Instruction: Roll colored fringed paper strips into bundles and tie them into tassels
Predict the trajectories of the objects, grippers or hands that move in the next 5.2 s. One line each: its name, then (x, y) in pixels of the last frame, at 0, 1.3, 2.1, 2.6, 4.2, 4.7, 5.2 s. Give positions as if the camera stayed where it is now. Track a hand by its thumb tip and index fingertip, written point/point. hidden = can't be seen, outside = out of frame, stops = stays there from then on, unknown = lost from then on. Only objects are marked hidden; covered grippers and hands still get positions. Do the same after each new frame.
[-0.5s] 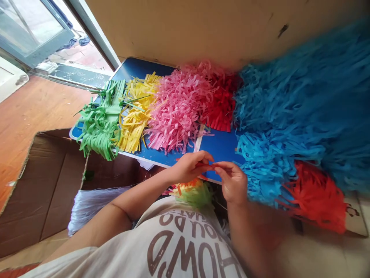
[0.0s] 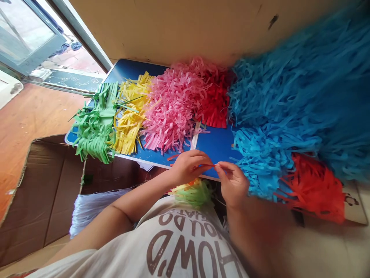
orange fringed paper strip: (203, 165) (239, 208) (193, 184) (215, 192) (198, 201) (201, 196) (203, 191)
thin white string: hidden hidden (278, 229) (242, 186) (248, 224) (259, 235) (233, 207)
left hand: (212, 167)/(213, 167) (246, 214)/(240, 216) (211, 195)/(207, 200) (231, 184)/(226, 184) (213, 194)/(214, 197) (233, 202)/(229, 202) (268, 179)/(278, 172)
right hand: (217, 166)/(218, 164) (248, 213)/(246, 216) outside (259, 194)/(247, 191) unknown

